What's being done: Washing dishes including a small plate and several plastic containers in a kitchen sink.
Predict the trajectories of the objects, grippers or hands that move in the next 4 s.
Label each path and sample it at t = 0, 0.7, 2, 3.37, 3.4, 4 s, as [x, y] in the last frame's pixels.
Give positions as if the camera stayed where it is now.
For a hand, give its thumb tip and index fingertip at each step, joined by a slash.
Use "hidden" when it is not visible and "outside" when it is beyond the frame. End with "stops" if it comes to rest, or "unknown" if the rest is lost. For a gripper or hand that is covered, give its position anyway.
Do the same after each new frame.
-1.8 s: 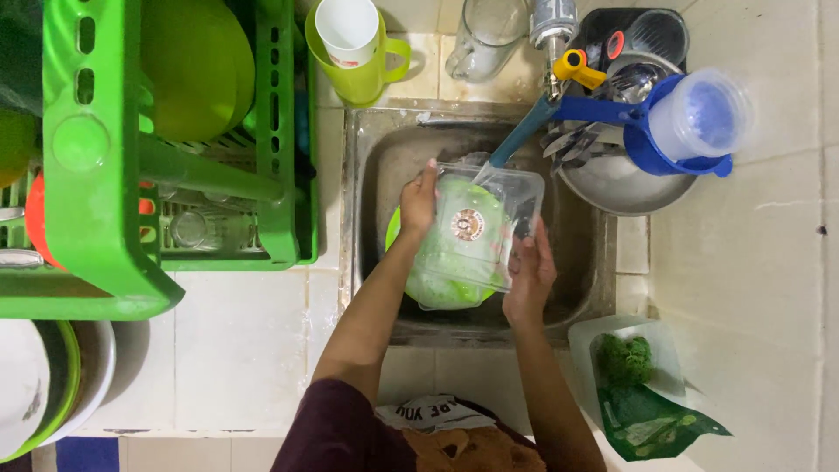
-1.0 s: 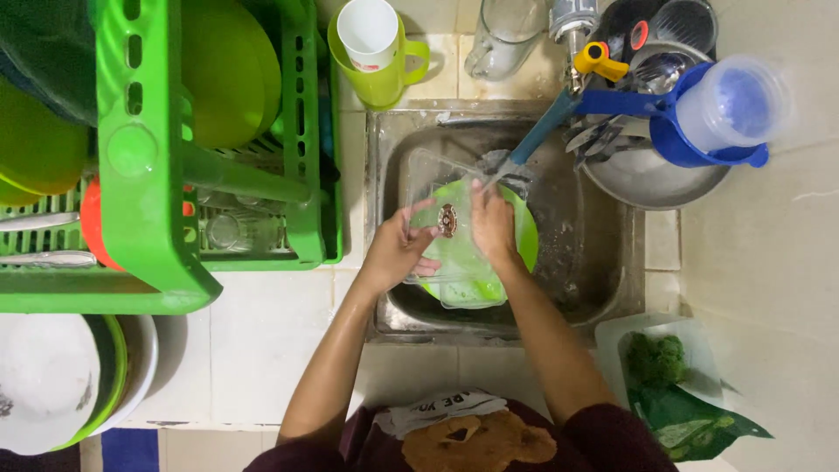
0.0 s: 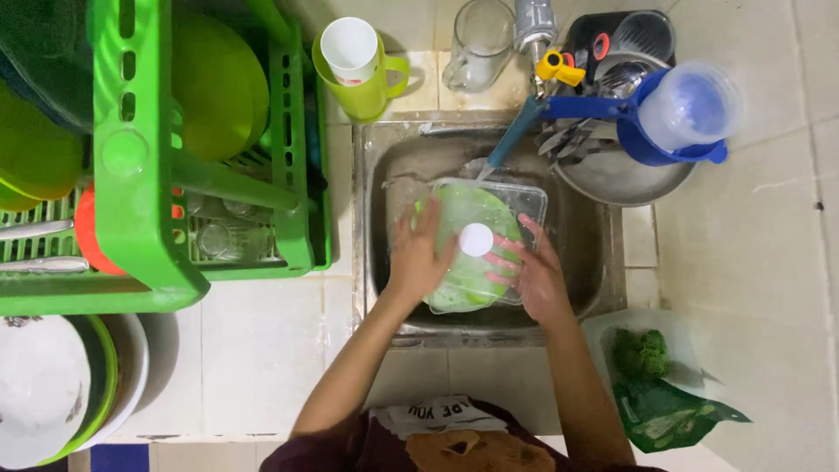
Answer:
clear plastic lid with round sticker: [480, 241] [489, 236] [416, 214] [472, 214] [469, 215] [423, 226]
left hand: [460, 237]/[434, 198] [448, 169]/[449, 199] [384, 212]/[381, 189] [435, 218]/[437, 200] [439, 228]/[438, 190] [402, 243]/[403, 206]
right hand: [519, 243]/[519, 216] [528, 239]/[530, 217] [459, 219]/[447, 209] [513, 222]/[524, 194] [509, 221]/[520, 195] [465, 194]/[464, 206]

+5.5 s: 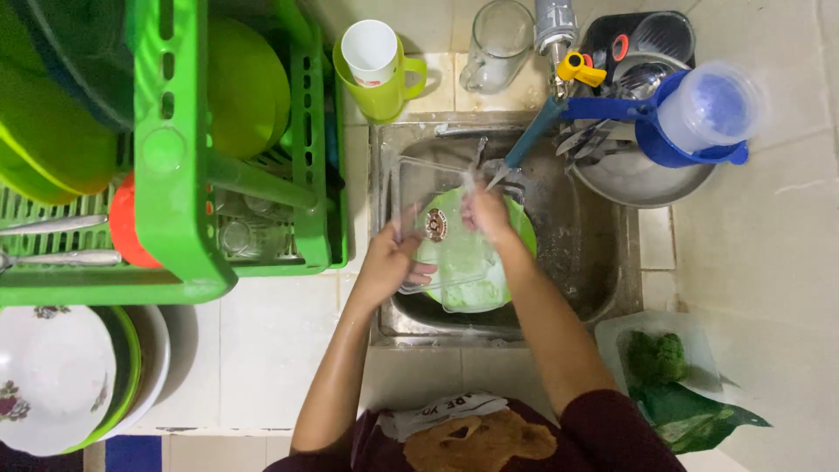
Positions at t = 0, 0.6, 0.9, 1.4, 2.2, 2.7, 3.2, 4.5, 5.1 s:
clear plastic lid with round sticker: [437, 224] [445, 248] [704, 33] hidden hidden hidden hidden hidden hidden
plain clear plastic lid: hidden hidden hidden hidden hidden [483, 253] [496, 211] [519, 218] [471, 211]
left hand: [418, 238]/[416, 205] [425, 259]/[432, 235] [440, 271]/[462, 228] [799, 40]/outside unknown
right hand: [486, 176]/[475, 206] [484, 308]/[476, 279] [723, 230]/[745, 212] unknown

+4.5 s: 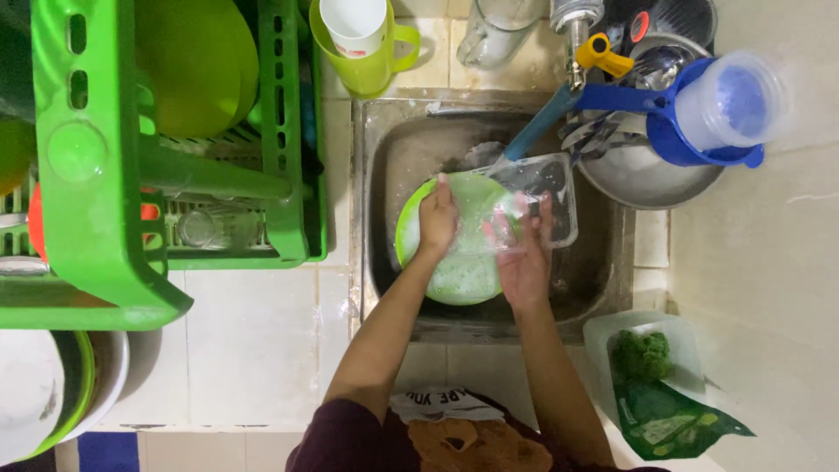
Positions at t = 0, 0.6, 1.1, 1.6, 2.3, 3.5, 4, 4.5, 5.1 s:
plain clear plastic lid: [509, 206] [460, 198] [467, 187] [474, 188] [472, 205] [497, 199] [504, 195] [490, 198] [428, 200]
left hand: [439, 186]/[447, 211] [441, 214]/[448, 192] [401, 197]/[427, 177] [421, 199]/[448, 187] [426, 193]/[434, 180] [424, 186]/[446, 198] [441, 188]/[449, 212] [429, 185]/[438, 203] [412, 243]/[415, 200]
right hand: [528, 223]/[544, 194] [499, 186]/[497, 191] [404, 193]/[442, 141] [445, 182]/[472, 148] [517, 197]/[523, 174] [512, 229]/[530, 196] [521, 222]/[540, 196] [510, 224]/[524, 196] [469, 186]/[459, 188]

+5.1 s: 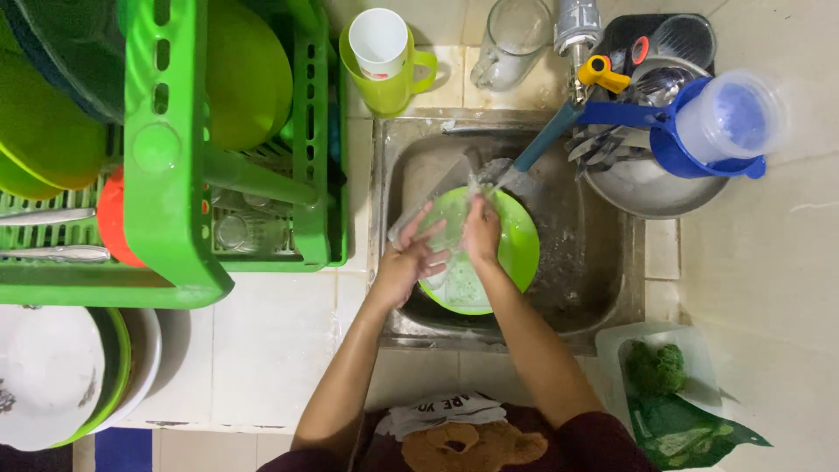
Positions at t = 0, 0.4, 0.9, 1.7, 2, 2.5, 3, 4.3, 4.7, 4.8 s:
plain clear plastic lid: [439, 207] [465, 217] [502, 217] [513, 215] [488, 221] [442, 230] [456, 221] [443, 229] [478, 237] [484, 227]
left hand: [423, 246]/[427, 206] [422, 258]/[470, 234] [451, 207]/[461, 205] [452, 193]/[448, 220] [453, 212]/[453, 185] [411, 227]/[410, 204] [415, 225]/[418, 217] [419, 235]/[417, 198] [442, 261]/[479, 252] [433, 246]/[470, 230]
right hand: [478, 195]/[469, 198] [521, 193]/[478, 212] [550, 235]/[549, 209] [558, 236]/[561, 210] [532, 237]/[529, 218] [459, 206]/[467, 192] [513, 213]/[502, 193] [484, 185]/[460, 201] [536, 244]/[514, 232] [538, 229]/[531, 217]

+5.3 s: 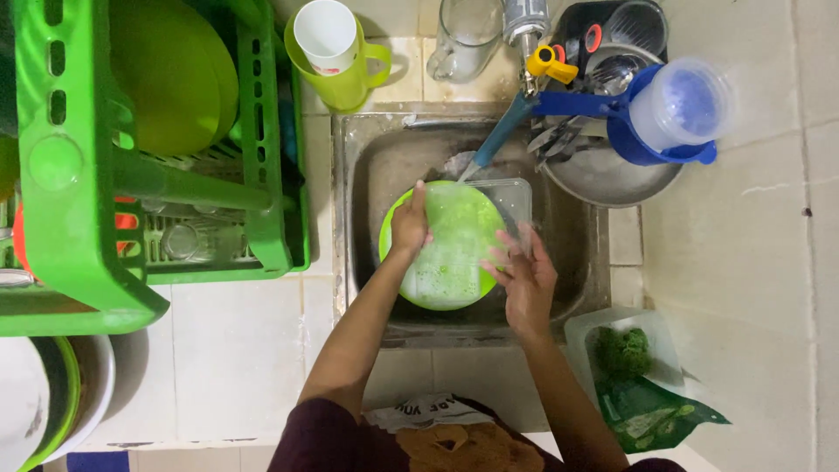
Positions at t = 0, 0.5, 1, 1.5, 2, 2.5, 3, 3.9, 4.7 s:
plain clear plastic lid: [475, 220] [481, 222] [425, 236] [439, 226] [463, 209] [407, 220] [424, 240] hidden hidden
left hand: [421, 189]/[422, 218] [428, 193]/[430, 220] [411, 234]/[414, 206] [391, 242]/[425, 213] [408, 206]/[424, 208] [376, 213]/[380, 206] [416, 281]/[422, 242] unknown
right hand: [515, 249]/[520, 224] [520, 250]/[527, 226] [448, 200]/[446, 217] [514, 215]/[492, 204] [499, 222]/[508, 197] [436, 199]/[438, 198] [448, 269]/[440, 238] unknown

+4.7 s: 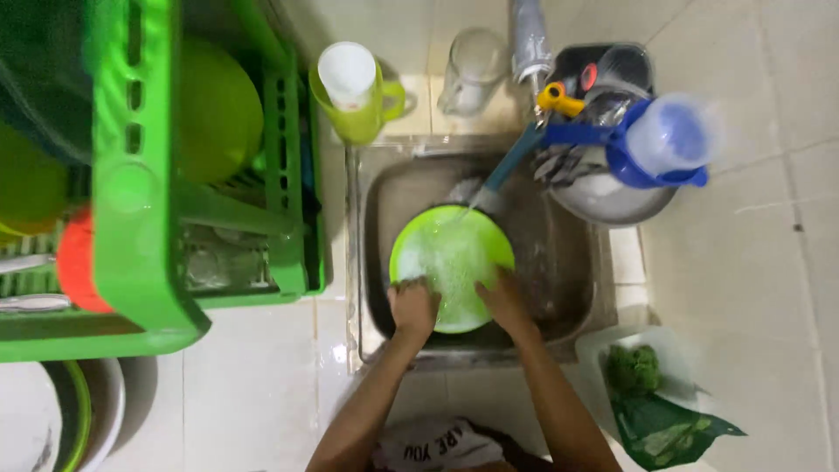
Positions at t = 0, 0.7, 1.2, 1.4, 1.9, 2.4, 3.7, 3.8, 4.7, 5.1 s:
clear rectangular plastic container: [456, 278] [442, 257] [460, 230] [468, 242] [432, 229] [446, 259] [482, 251] [480, 251] [460, 243] [452, 249]
left hand: [439, 296]/[426, 286] [429, 271]/[430, 250] [472, 270]/[451, 220] [453, 237]/[449, 230] [421, 241]/[412, 269] [436, 294]/[427, 284] [445, 225]/[447, 215] [444, 217]/[443, 220] [419, 269]/[427, 236] [411, 286]/[413, 242]
right hand: [477, 287]/[497, 271] [465, 263]/[466, 256] [484, 213]/[457, 216] [515, 218]/[484, 210] [435, 219]/[471, 192] [511, 233]/[475, 232] [537, 247]/[520, 239] [531, 247]/[516, 236] [449, 251]/[468, 216] [422, 251]/[438, 232]

